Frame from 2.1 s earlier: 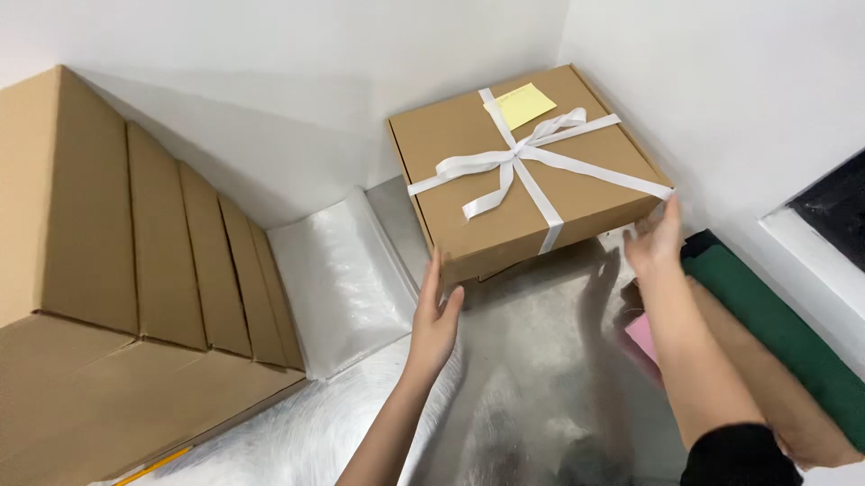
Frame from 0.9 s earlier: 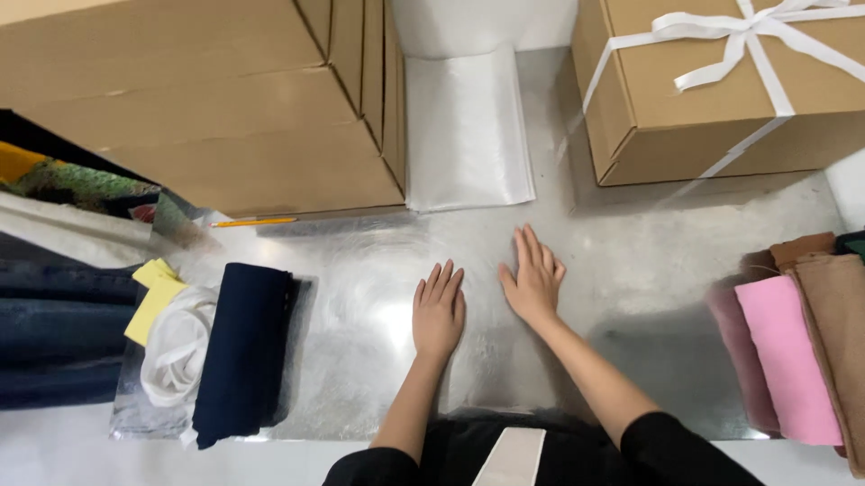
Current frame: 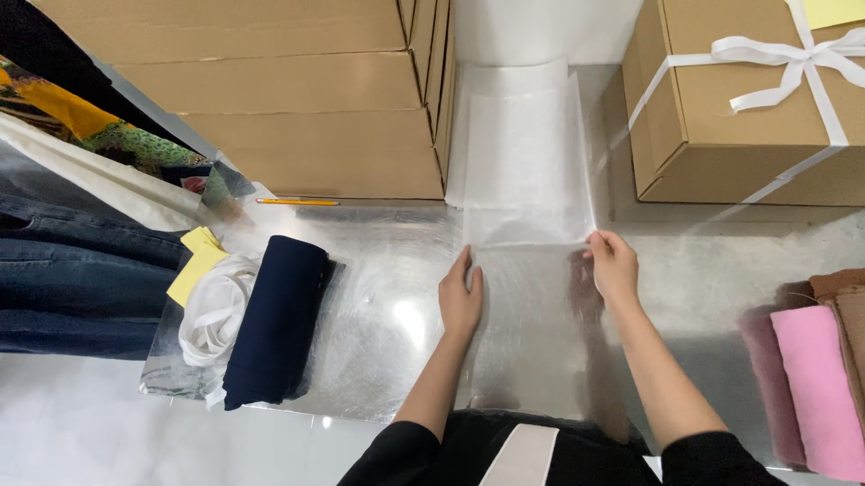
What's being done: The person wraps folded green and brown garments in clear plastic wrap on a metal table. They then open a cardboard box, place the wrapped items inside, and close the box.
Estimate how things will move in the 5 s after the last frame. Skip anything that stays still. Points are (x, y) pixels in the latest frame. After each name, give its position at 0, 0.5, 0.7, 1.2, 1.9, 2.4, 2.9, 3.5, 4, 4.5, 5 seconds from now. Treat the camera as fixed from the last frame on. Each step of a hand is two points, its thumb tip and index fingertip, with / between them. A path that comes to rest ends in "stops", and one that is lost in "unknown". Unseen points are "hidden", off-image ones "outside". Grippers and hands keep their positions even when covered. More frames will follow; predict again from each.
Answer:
clear plastic bag: (524, 169) (560, 233) (563, 237) (538, 258) (563, 243) (552, 270) (558, 273) (545, 253) (549, 250) (547, 260) (554, 262)
left hand: (477, 271)/(467, 248) (517, 273)/(512, 272) (530, 277)/(523, 277) (507, 285)/(501, 286) (550, 341)/(559, 342) (599, 369)/(596, 382) (472, 213)/(460, 217) (488, 174)/(477, 160) (568, 320)/(579, 307) (637, 374)/(642, 362) (600, 373)/(599, 371)
right hand: (595, 237)/(586, 240) (640, 299)/(665, 275) (548, 307)/(553, 283) (576, 291)/(561, 285) (574, 166)/(605, 96) (601, 302)/(608, 276) (583, 324)/(595, 295) (580, 320)/(591, 290) (615, 308)/(634, 284) (666, 367)/(668, 363) (667, 363)/(669, 367)

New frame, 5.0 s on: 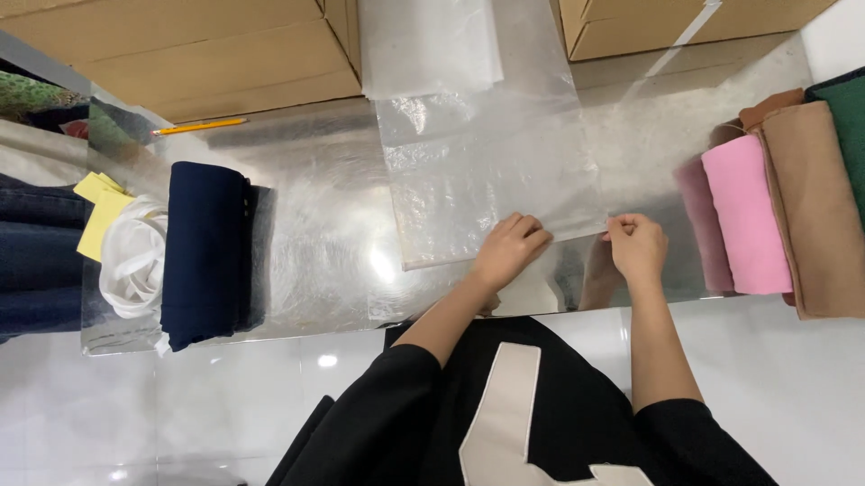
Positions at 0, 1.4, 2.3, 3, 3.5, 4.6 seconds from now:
clear plastic bag: (487, 135) (484, 122) (485, 127) (521, 115) (504, 150) (509, 165)
left hand: (545, 241)/(544, 239) (435, 245)/(433, 243) (458, 230)/(459, 231) (457, 222)/(461, 226) (462, 257)/(465, 262) (458, 284)/(451, 280)
right hand: (609, 221)/(612, 225) (470, 256)/(461, 257) (464, 170)/(465, 131) (452, 114)/(462, 49) (471, 162)/(489, 87) (541, 249)/(554, 215)

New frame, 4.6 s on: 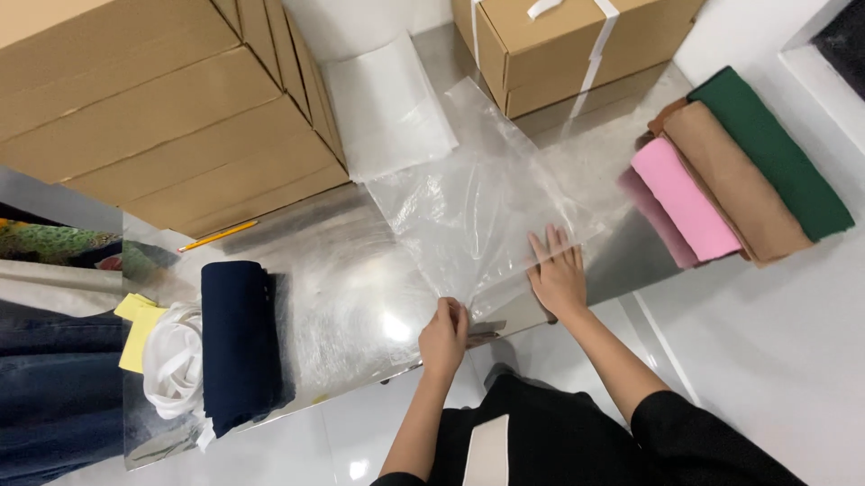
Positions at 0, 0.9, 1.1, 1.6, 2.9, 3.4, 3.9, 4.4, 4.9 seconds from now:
rolled green garment: (773, 155) (773, 155) (773, 155) (773, 155) (624, 256) (577, 266) (561, 278) (615, 264) (598, 263)
left hand: (464, 311)/(457, 309) (477, 323)/(470, 315) (480, 325)/(470, 316) (495, 315)/(492, 288) (615, 230)/(611, 233) (590, 237)/(556, 247) (543, 230)/(539, 241) (505, 318)/(505, 298) (482, 310)/(489, 307)
right hand: (527, 265)/(529, 234) (565, 331)/(563, 296) (576, 323)/(568, 296) (633, 283)/(616, 275) (676, 265)/(644, 230) (586, 286)/(571, 256) (560, 276)/(555, 248) (612, 246)/(608, 246) (596, 270)/(587, 257)

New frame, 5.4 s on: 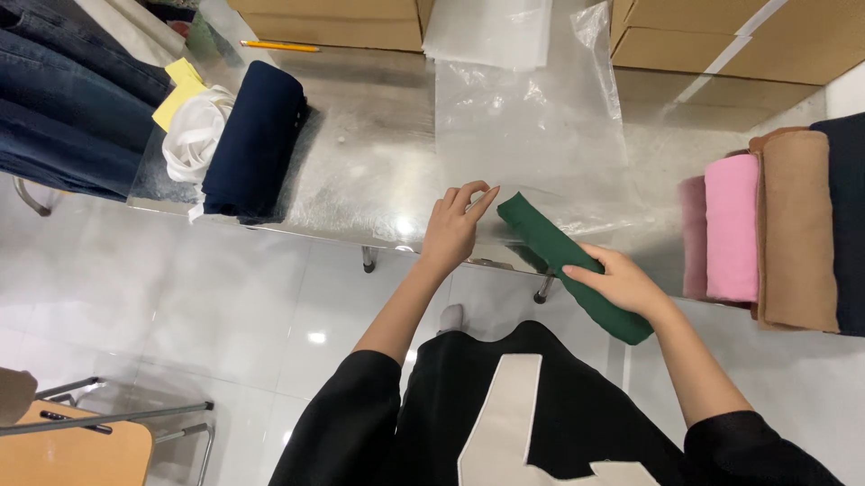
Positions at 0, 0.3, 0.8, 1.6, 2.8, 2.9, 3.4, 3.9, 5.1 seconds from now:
clear plastic bag: (530, 121) (544, 132) (517, 160) (494, 181) (438, 181) (445, 183) (454, 196) (441, 198) (444, 175)
rolled green garment: (573, 267) (571, 225) (516, 163) (498, 144) (430, 97) (480, 107) stops
left hand: (469, 218)/(496, 190) (481, 222)/(520, 193) (423, 238)/(444, 238) (435, 255)/(430, 264) (336, 220)/(318, 214) (356, 220)/(336, 209) (384, 212)/(372, 200) (361, 220)/(334, 191) (419, 158)/(407, 130)
right hand: (563, 273)/(561, 243) (588, 194)/(581, 192) (491, 168)/(519, 142) (475, 154)/(491, 130) (444, 151)/(449, 106) (464, 179)/(476, 147) (544, 285)/(531, 277) (533, 169)/(533, 136) (435, 162)/(450, 136)

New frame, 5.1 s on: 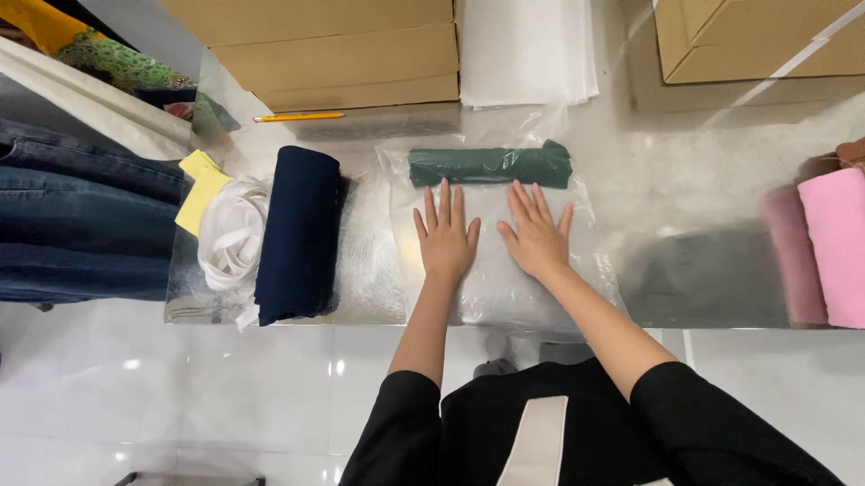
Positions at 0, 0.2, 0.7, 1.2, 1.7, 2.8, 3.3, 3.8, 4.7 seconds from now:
clear plastic bag: (493, 223) (519, 216) (534, 210) (529, 222) (529, 227) (543, 257) (550, 261) (539, 259) (542, 247)
left hand: (480, 220)/(459, 190) (504, 208)/(485, 177) (509, 207)/(476, 148) (468, 205)/(448, 184) (457, 252)/(437, 225) (476, 388)/(473, 388) (498, 405)/(496, 403) (476, 394)/(468, 392) (454, 296)/(446, 294)
right hand: (499, 223)/(509, 190) (534, 209)/(546, 175) (500, 204)/(499, 179) (542, 234)/(553, 206) (612, 287)/(630, 255) (669, 353)/(666, 352) (515, 403)/(513, 402) (697, 333)/(692, 337) (638, 250)/(640, 251)

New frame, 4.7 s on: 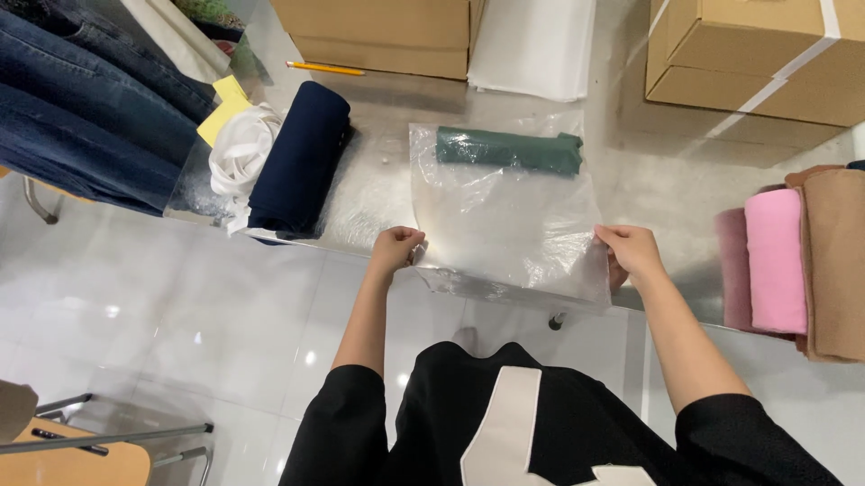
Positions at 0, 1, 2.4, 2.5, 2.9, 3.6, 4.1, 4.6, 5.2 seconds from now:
clear plastic bag: (511, 209) (520, 144) (515, 202) (516, 202) (517, 206) (540, 159) (526, 211) (519, 226) (512, 225)
rolled green garment: (508, 150) (527, 110) (528, 166) (528, 166) (528, 170) (543, 151) (533, 195) (528, 213) (518, 216)
left hand: (426, 237)/(419, 237) (414, 160)/(407, 167) (413, 216)/(406, 209) (420, 199)/(410, 192) (424, 195)/(417, 191) (440, 129)/(440, 138) (420, 202)/(423, 208) (423, 215)/(421, 216) (425, 213)/(421, 203)
right hand: (593, 227)/(596, 231) (633, 181)/(631, 179) (606, 252)/(617, 247) (606, 233)/(616, 230) (594, 228)/(606, 227) (638, 187)/(633, 190) (615, 252)/(613, 261) (594, 274)/(601, 276) (533, 215)/(549, 209)

